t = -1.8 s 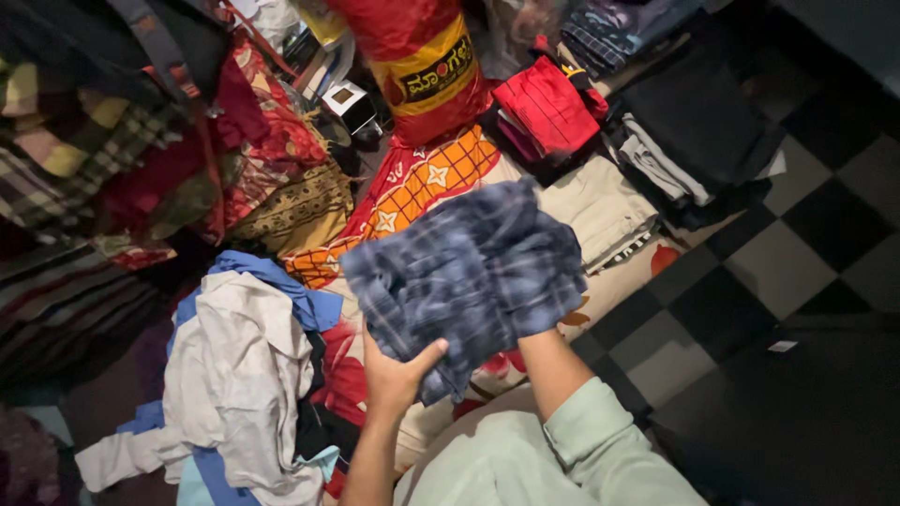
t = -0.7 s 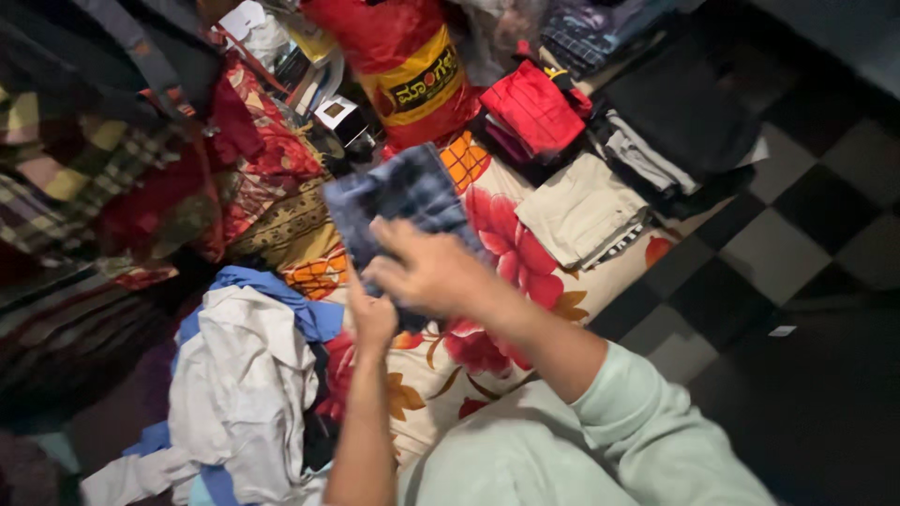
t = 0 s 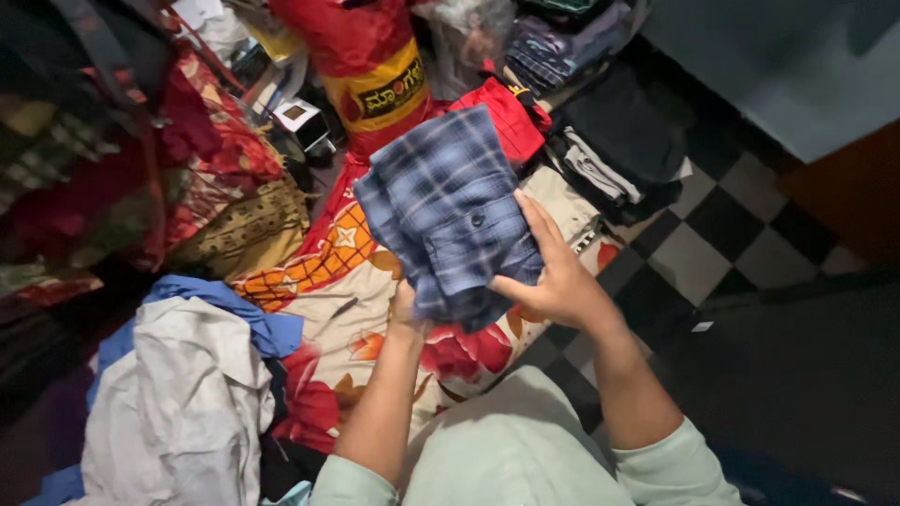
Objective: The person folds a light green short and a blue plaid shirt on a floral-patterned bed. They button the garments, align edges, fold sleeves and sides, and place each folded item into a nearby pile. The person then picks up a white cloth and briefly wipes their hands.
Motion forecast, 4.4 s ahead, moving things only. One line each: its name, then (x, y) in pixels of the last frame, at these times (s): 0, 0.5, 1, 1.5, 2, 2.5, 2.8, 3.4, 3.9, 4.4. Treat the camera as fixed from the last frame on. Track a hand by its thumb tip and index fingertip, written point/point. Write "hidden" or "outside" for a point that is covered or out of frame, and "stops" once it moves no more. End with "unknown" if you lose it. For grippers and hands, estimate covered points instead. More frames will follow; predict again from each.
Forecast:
blue plaid shirt: (447, 214) (460, 210) (599, 43) outside outside (579, 24) (581, 26) outside outside outside
left hand: (409, 255)/(440, 234) (490, 222)/(483, 208) outside outside outside outside outside outside outside outside
right hand: (497, 284)/(519, 199) (526, 236)/(534, 165) (625, 25)/outside outside outside outside outside outside outside outside

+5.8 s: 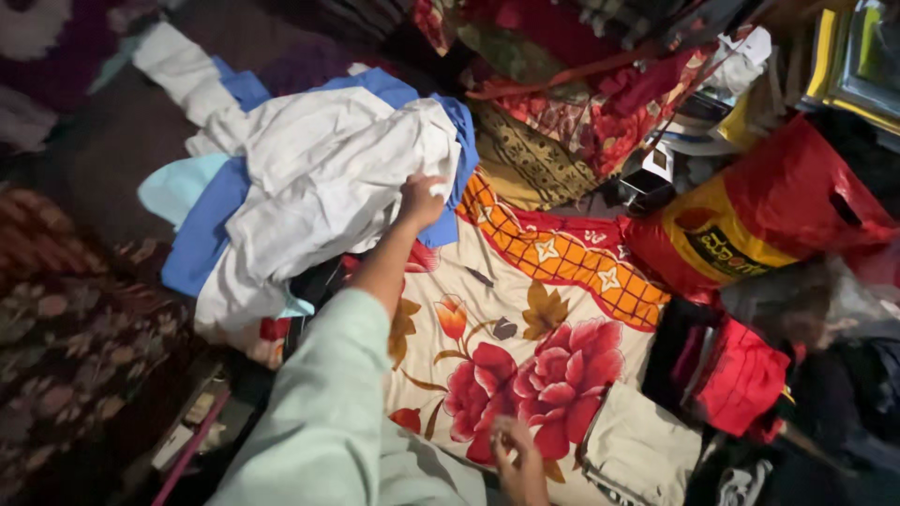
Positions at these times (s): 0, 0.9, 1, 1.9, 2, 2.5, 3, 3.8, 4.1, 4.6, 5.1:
white shirt: (330, 176) (331, 249) (351, 286) (553, 374) (539, 351) (540, 465) (602, 434) (576, 426) (578, 444) (623, 424) (585, 393)
left hand: (439, 195)/(445, 181) (356, 344)/(354, 340) (413, 430)/(421, 423) (669, 493)/(695, 454) (641, 483)/(684, 445) outside outside (535, 494)/(530, 477) outside outside outside/(603, 482)
right hand: (496, 438)/(496, 427) (464, 386)/(478, 349) (456, 405)/(484, 356) outside/(744, 475) outside/(687, 479) (783, 482)/(755, 483) outside outside outside outside (689, 480)/(691, 485)

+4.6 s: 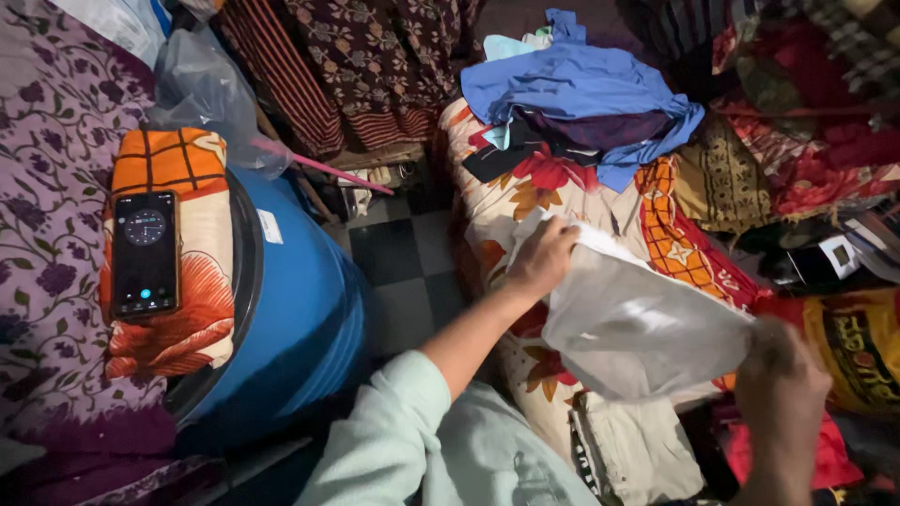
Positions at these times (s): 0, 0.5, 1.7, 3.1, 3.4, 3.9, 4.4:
white shirt: (633, 320) (619, 293) (587, 302) (607, 31) stops
left hand: (569, 244)/(576, 234) (616, 236)/(629, 232) (576, 373)/(574, 324) (620, 160)/(653, 199) (672, 108)/(724, 162) (725, 108)/(747, 170) (700, 243)/(751, 237)
right hand: (753, 331)/(747, 328) (674, 308)/(673, 312) (590, 344)/(585, 338) (727, 360)/(709, 324) (732, 346)/(745, 274) (723, 258)/(741, 267) (690, 263)/(737, 258)

